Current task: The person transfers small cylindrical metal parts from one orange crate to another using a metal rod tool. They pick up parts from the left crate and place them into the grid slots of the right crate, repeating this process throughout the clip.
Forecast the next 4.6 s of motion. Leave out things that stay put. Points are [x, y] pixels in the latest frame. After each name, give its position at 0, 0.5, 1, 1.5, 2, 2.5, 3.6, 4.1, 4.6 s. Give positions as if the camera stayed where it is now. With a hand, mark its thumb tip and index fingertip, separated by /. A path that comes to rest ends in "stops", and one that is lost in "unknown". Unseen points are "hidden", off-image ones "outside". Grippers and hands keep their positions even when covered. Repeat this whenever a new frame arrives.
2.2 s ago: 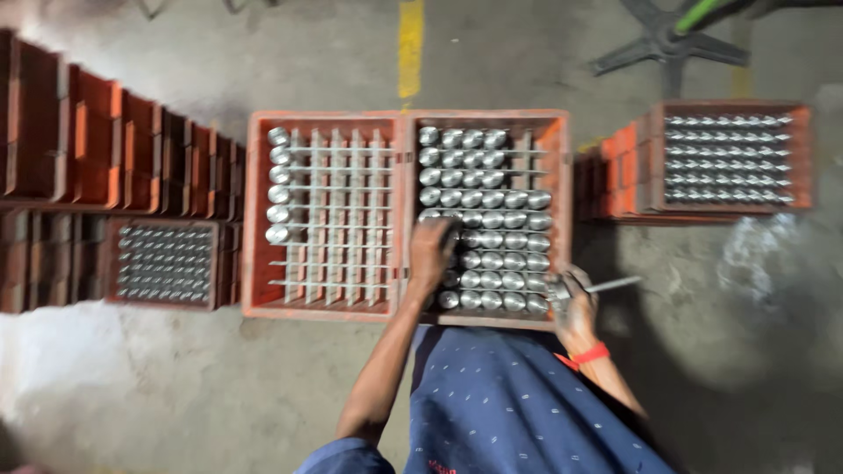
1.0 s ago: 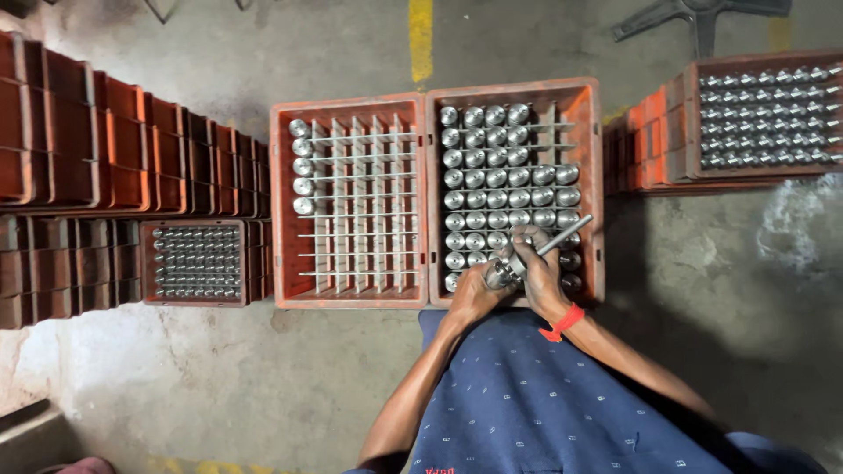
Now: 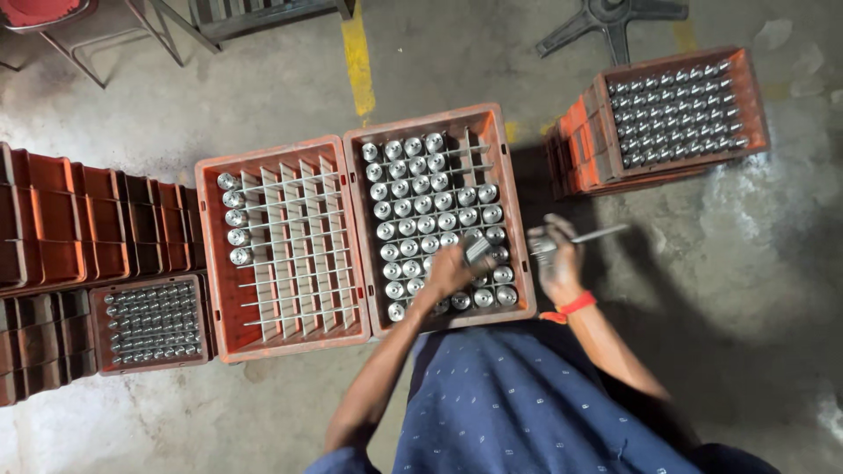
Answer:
metal rod tool with splined head: [576, 238] [579, 259] [532, 267] [476, 264] [492, 262] [581, 251] [518, 277] [477, 259] [571, 230]
shiny metal cylinder: [477, 249] [463, 178] stops
shiny metal cylinder: [241, 257] [241, 257] [245, 256] [357, 271] [466, 297] [482, 181] [487, 174] stops
shiny metal cylinder: [238, 237] [238, 237] [238, 237] [238, 237] [238, 237] [238, 237] [228, 271] [449, 298] [453, 236]
left hand: [496, 263]/[477, 236] [413, 206]/[408, 187] [255, 256]/[228, 245] [386, 269]/[382, 279] [482, 315]/[469, 294] [477, 199]/[476, 165] [255, 267]/[227, 265] [462, 309]/[449, 292] [471, 245]/[450, 231]
right hand: [549, 228]/[549, 217] [550, 246]/[548, 237] [502, 259]/[500, 252] [449, 267]/[442, 258] [462, 268]/[456, 263] [552, 239]/[551, 231] [491, 271]/[488, 263] [447, 264]/[444, 259] [540, 218]/[539, 209]

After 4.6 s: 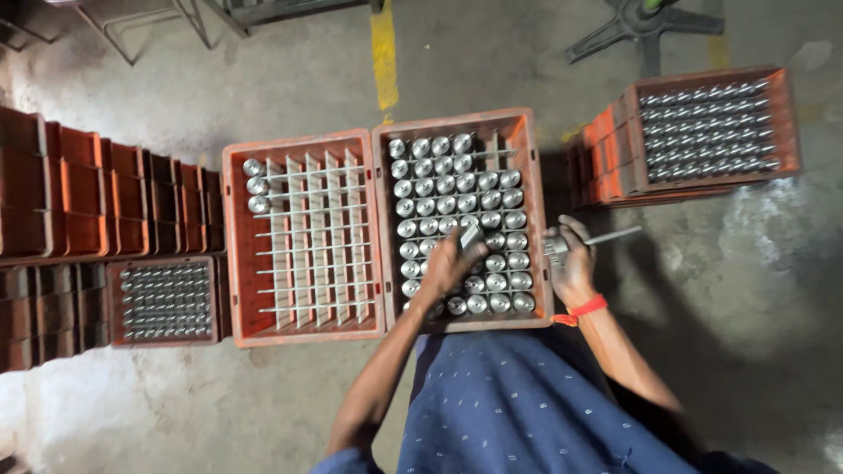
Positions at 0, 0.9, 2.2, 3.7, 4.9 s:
metal rod tool with splined head: [591, 241] [565, 278] [517, 257] [544, 302] [588, 256]
shiny metal cylinder: [470, 237] [487, 161] stops
shiny metal cylinder: [258, 204] [261, 202] [481, 294] [508, 164] [508, 164]
shiny metal cylinder: [257, 186] [257, 186] [257, 186] [233, 196] [466, 233]
left hand: [487, 248]/[467, 231] [273, 206]/[235, 191] [496, 315]/[486, 295] [247, 193]/[227, 184] [485, 242]/[464, 221]
right hand: [560, 226]/[560, 217] [537, 267]/[535, 258] [488, 262]/[484, 251] [519, 288]/[516, 280] [557, 242]/[556, 232]

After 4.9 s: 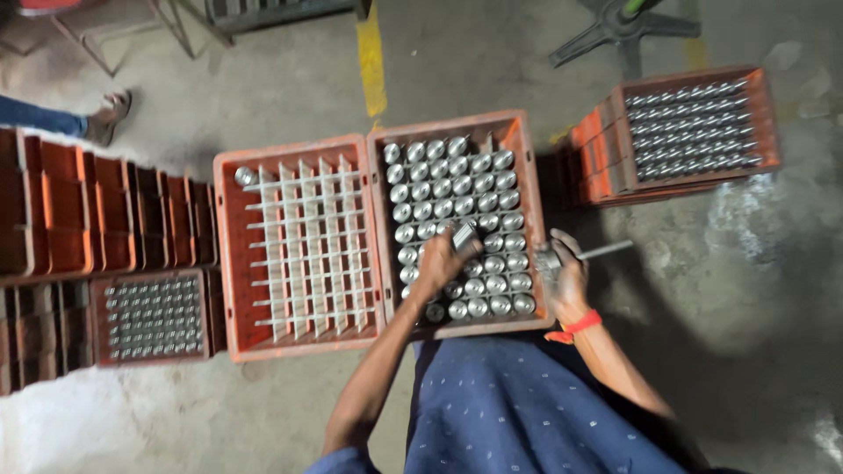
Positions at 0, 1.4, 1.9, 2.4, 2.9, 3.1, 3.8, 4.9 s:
metal rod tool with splined head: [585, 254] [547, 311] [488, 262] [530, 265] [601, 294] [602, 299] [511, 366] [600, 243]
orange crate with grid divider: [460, 225] [460, 225] [460, 225] [460, 225] [460, 225] [460, 225] [466, 228] [505, 268]
shiny metal cylinder: [464, 236] [483, 143] [483, 143] [483, 143] [483, 143] [483, 143] [483, 143] hidden
shiny metal cylinder: [245, 176] [236, 200] [444, 307] [473, 304] [497, 148] [500, 141] [505, 143] hidden
left hand: [482, 244]/[461, 224] [245, 204]/[226, 188] [452, 314]/[440, 296] [486, 315]/[470, 292] [496, 163]/[499, 123] [490, 169]/[495, 135] [429, 370]/[433, 334] [446, 301]/[404, 298]
right hand: [554, 242]/[552, 232] [521, 301]/[517, 292] [454, 265]/[450, 258] [499, 264]/[495, 255] [575, 281]/[573, 271] [575, 284]/[573, 275] [488, 358]/[480, 375] [587, 260]/[607, 260]

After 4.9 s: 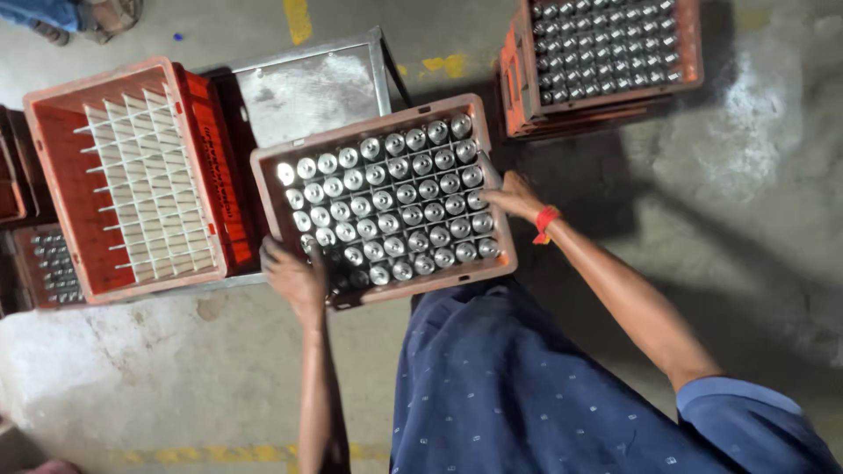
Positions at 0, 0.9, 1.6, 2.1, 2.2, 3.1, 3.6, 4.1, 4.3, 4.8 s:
metal rod tool with splined head: [491, 175] [531, 193] [738, 102] [719, 48] [719, 40] [524, 189] [414, 245] [233, 166] [301, 166] [445, 170]
orange crate with grid divider: [129, 182] [129, 182] [129, 182] [129, 182] [129, 182] [129, 182] [129, 182] [150, 176] [210, 177] [325, 156]
orange crate with grid divider: [385, 204] [423, 243] [632, 122] [617, 60] [618, 51] [599, 36] stops
left hand: [321, 239]/[272, 237] [342, 297]/[332, 310] [546, 134]/[529, 140] [536, 57]/[520, 71] [537, 44]/[522, 60] [529, 317]/[510, 316] [477, 383]/[470, 387] [318, 388]/[326, 388] [279, 387]/[287, 391] [277, 247]/[264, 231]
right hand: [474, 193]/[502, 193] [514, 208]/[530, 197] [704, 93]/[692, 113] [683, 57]/[703, 54] [685, 47]/[710, 42] [520, 194]/[530, 195] [393, 253]/[404, 263] [208, 189]/[236, 182] [282, 189]/[304, 183] [427, 189]/[433, 185]

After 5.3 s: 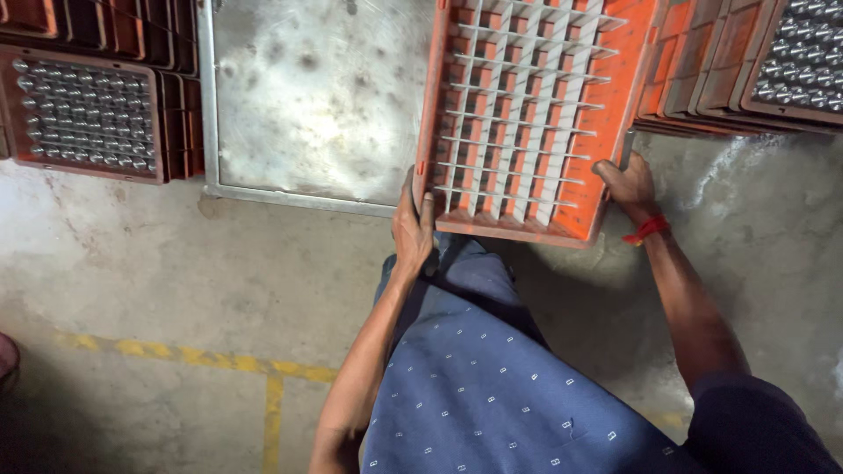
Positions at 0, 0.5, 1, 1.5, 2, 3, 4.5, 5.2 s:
metal rod tool with splined head: [624, 153] [597, 171] [242, 246] [215, 215] [223, 195] [205, 153] [354, 285] [365, 247]
orange crate with grid divider: [533, 105] [550, 158] stops
orange crate with grid divider: [82, 115] [82, 115] [82, 115] [82, 115] [82, 115] [94, 121] [204, 245] [330, 120]
left hand: [428, 191]/[413, 166] [286, 275]/[276, 264] [145, 280]/[161, 243] [121, 276]/[106, 264] [115, 277]/[109, 266] [120, 250]/[115, 239] [112, 198]/[125, 201] outside
right hand: [600, 163]/[598, 162] [568, 151]/[555, 158] [247, 264]/[237, 252] [194, 213]/[214, 222] [193, 179]/[221, 205] [175, 151]/[197, 140] [327, 293]/[346, 280] [342, 231]/[339, 233]

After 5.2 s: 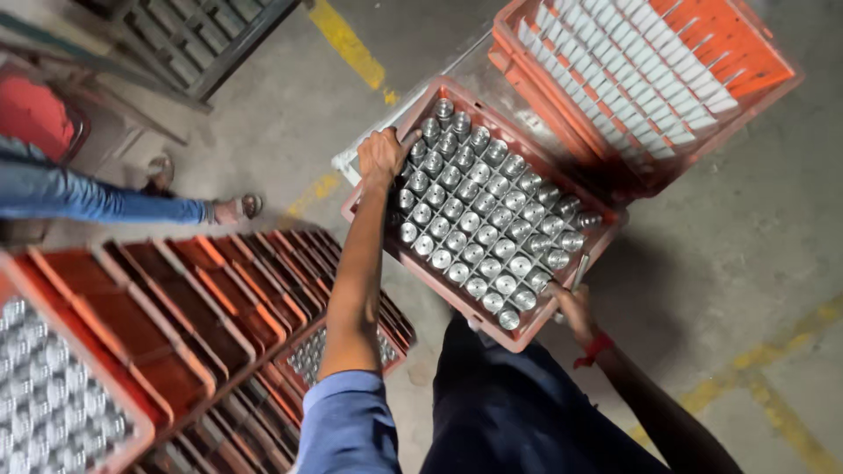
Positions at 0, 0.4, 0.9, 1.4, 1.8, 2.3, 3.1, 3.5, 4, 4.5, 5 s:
metal rod tool with splined head: [577, 279] [545, 302] [720, 194] [690, 0] [675, 5] [677, 4] [698, 114] [683, 168] [641, 168] [633, 157] [685, 80]
orange crate with grid divider: [643, 79] [643, 79] [643, 79] [607, 59] [588, 69] [590, 66] [604, 63] stops
orange crate with grid divider: [485, 211] [479, 183] [475, 178] [458, 181] [454, 183] [456, 186] stops
shiny metal cylinder: hidden hidden [576, 216] [576, 216] [576, 216] [576, 216] [576, 216] [581, 218] [575, 222] [629, 202] [613, 181]
left hand: [424, 130]/[393, 139] [442, 103]/[413, 107] [450, 270]/[417, 270] [430, 295]/[399, 310] [427, 298]/[395, 314] [427, 298]/[397, 312] [537, 232]/[545, 214] [556, 233]/[556, 224] [581, 225]/[562, 222] [632, 221]/[606, 211] [593, 218]/[585, 190]
right hand: [549, 285]/[545, 290] [530, 283]/[527, 291] [697, 173]/[689, 170] [674, 22]/outside [648, 34]/outside [649, 35]/outside [669, 118]/[657, 138] [645, 174]/[633, 188] [603, 181]/[595, 171] [597, 182]/[589, 175] [650, 101]/[643, 95]

